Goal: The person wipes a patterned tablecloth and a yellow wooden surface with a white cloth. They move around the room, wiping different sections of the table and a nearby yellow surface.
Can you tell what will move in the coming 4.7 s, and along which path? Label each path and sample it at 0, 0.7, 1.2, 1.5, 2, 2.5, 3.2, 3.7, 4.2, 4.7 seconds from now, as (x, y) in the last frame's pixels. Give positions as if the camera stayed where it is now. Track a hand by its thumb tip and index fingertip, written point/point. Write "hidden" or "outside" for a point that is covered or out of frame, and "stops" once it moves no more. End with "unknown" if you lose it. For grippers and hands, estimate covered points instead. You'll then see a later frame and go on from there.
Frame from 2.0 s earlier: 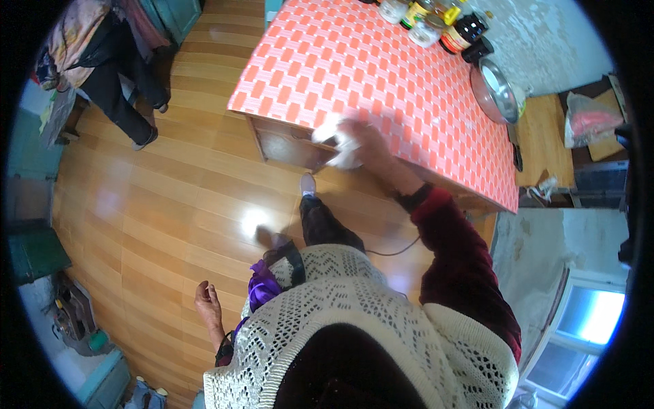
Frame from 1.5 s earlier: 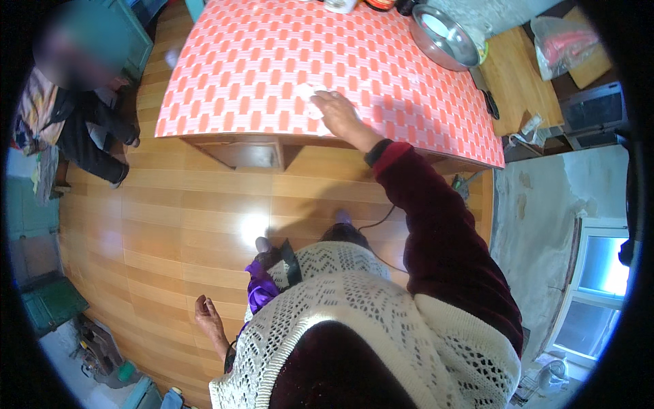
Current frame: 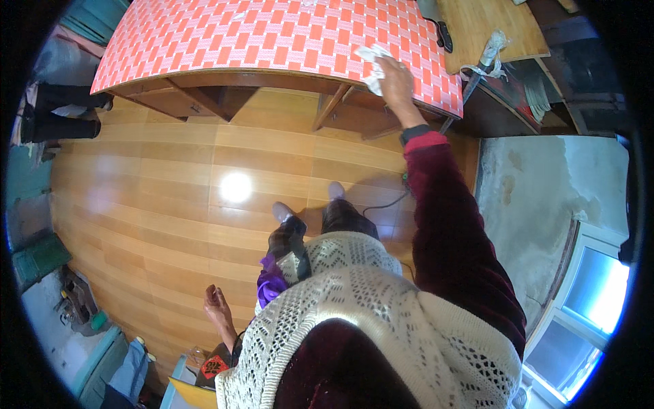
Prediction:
white cloth: (375, 67) (426, 96) (368, 109) (367, 105) (382, 130) (443, 131) (364, 113) (379, 63) (336, 54) (281, 50)
left hand: (217, 288)/(213, 286) (273, 287)/(266, 285) (277, 291)/(271, 289) (268, 295)/(261, 293) (255, 288)/(249, 285) (268, 294)/(262, 292) (244, 296)/(243, 291) (231, 298)/(225, 296) (226, 297)/(222, 295) (222, 296)/(218, 294)
right hand: (385, 75)/(378, 60) (431, 105)/(426, 90) (375, 116)/(364, 109) (374, 114)/(365, 108) (391, 127)/(385, 115) (440, 119)/(439, 115) (396, 103)/(397, 96) (380, 69)/(377, 53) (346, 52)/(338, 41) (293, 46)/(276, 39)

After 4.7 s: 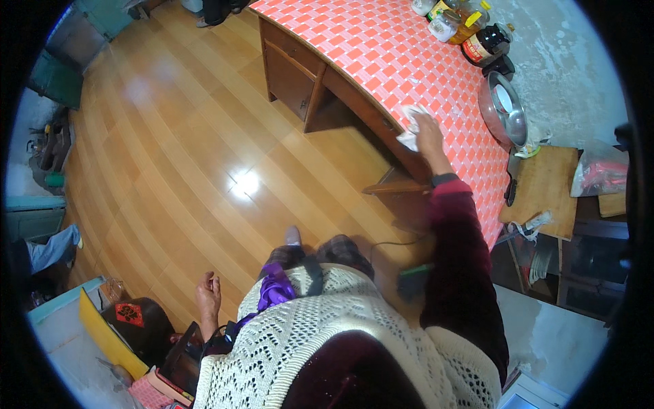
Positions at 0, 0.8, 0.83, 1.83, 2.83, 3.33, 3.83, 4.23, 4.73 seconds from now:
white cloth: (412, 126) (424, 114) (432, 112) (416, 80) (393, 77) (395, 64) (383, 65) (367, 71) (332, 74)
left hand: (216, 279)/(212, 274) (235, 241)/(229, 239) (236, 239)/(230, 237) (206, 209)/(210, 208) (221, 220)/(215, 217) (217, 237)/(212, 236) (208, 235)/(202, 232) (198, 232)/(194, 230) (190, 220)/(188, 220)
right hand: (422, 130)/(415, 116) (432, 124)/(423, 108) (438, 122)/(430, 105) (420, 92)/(415, 82) (401, 81)/(395, 70) (401, 69)/(397, 60) (387, 69)/(382, 59) (377, 82)/(367, 68) (345, 79)/(335, 66)

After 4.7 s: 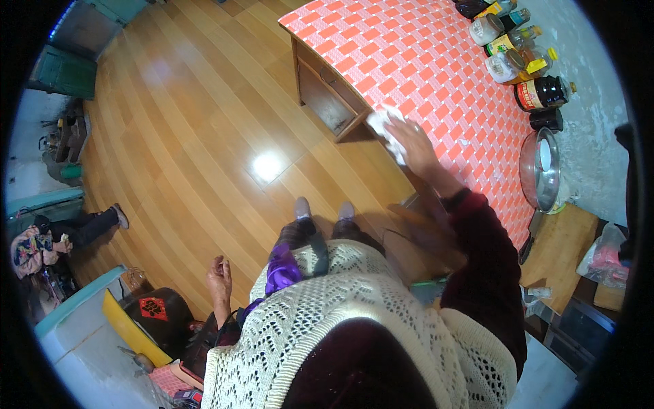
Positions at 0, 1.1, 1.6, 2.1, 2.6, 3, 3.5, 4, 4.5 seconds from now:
white cloth: (387, 131) (489, 140) (444, 70) (405, 47) (414, 35) (411, 35) (413, 35) (407, 29) (387, 66)
left hand: (226, 262)/(223, 258) (227, 253)/(223, 251) (239, 236)/(234, 234) (217, 231)/(213, 229) (215, 230)/(210, 229) (217, 232)/(212, 230) (217, 233)/(213, 231) (218, 237)/(214, 235) (216, 226)/(213, 224)
right hand: (400, 139)/(391, 122) (488, 143)/(490, 137) (449, 68)/(449, 68) (414, 51)/(407, 40) (417, 43)/(410, 32) (414, 42)/(408, 31) (417, 42)/(411, 35) (410, 36)/(404, 28) (392, 81)/(383, 66)

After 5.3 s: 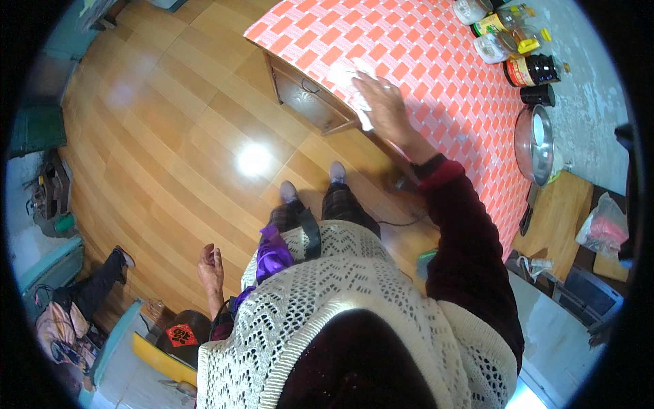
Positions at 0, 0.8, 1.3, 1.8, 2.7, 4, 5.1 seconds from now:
white cloth: (353, 84) (400, 85) (402, 69) (343, 13) (412, 80) (503, 178) (475, 136)
left hand: (217, 249)/(212, 245) (214, 257)/(209, 252) (226, 273)/(221, 271) (232, 269)/(226, 267) (185, 252)/(182, 249) (254, 247)/(245, 242) (249, 218)/(242, 213)
right hand: (367, 104)/(358, 81) (401, 98)/(406, 80) (413, 83)/(403, 66) (357, 16)/(348, 8) (417, 96)/(416, 79) (494, 183)/(503, 178) (469, 150)/(471, 137)

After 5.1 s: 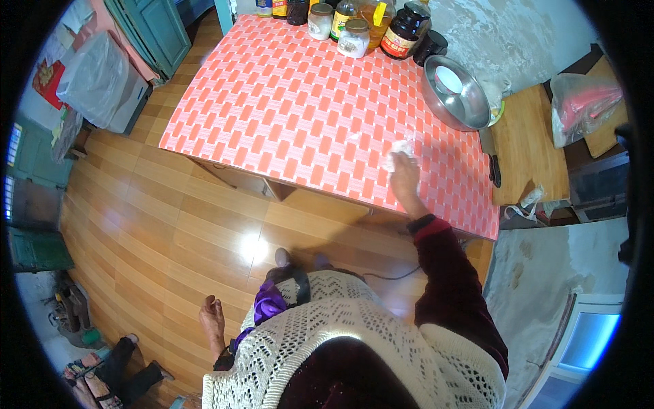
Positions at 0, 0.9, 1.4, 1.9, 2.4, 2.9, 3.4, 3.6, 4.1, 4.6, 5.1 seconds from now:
white cloth: (400, 153) (356, 154) (404, 120) (404, 98) (399, 75) (386, 78) (387, 74) (386, 66) (386, 65) (387, 74) (376, 90)
left hand: (217, 300)/(213, 297) (206, 291)/(203, 288) (213, 289)/(209, 286) (227, 284)/(222, 281) (232, 301)/(227, 298) (231, 295)/(227, 293) (235, 294)/(230, 293) (234, 292)/(228, 290) (233, 293)/(227, 291) stops
right hand: (399, 170)/(395, 157) (368, 172)/(358, 158) (410, 131)/(408, 121) (409, 103)/(407, 100) (401, 83)/(401, 79) (391, 85)/(385, 78) (392, 79)/(389, 75) (391, 72)/(388, 68) (391, 70)/(388, 66) (396, 82)/(389, 73) (386, 96)/(379, 88)

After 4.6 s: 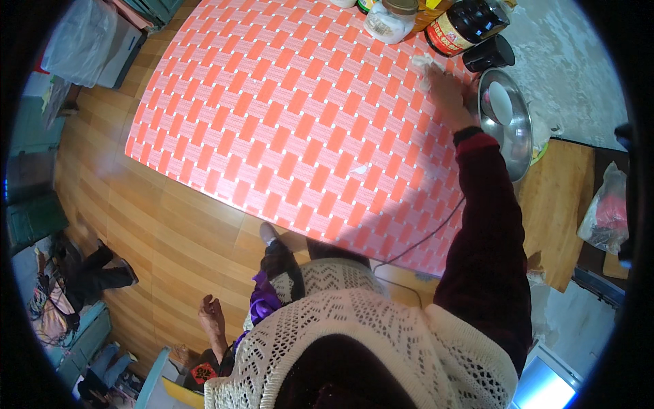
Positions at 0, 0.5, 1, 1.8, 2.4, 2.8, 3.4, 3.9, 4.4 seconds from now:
white cloth: (425, 70) (406, 92) (414, 54) (306, 136) (351, 87) (202, 204) (175, 154) (144, 147) (111, 188)
left hand: (215, 300)/(209, 296) (214, 300)/(210, 295) (213, 305)/(208, 301) (203, 299)/(197, 295) (197, 311)/(193, 308) (193, 314)/(190, 310) (184, 321)/(183, 319) (165, 315)/(165, 314) (147, 314)/(148, 313)
right hand: (434, 82)/(428, 68) (417, 104)/(411, 90) (409, 66)/(410, 60) (323, 146)/(309, 134) (360, 102)/(350, 86) (220, 205)/(204, 198) (180, 151)/(166, 144) (145, 147)/(140, 141) (110, 186)/(105, 185)

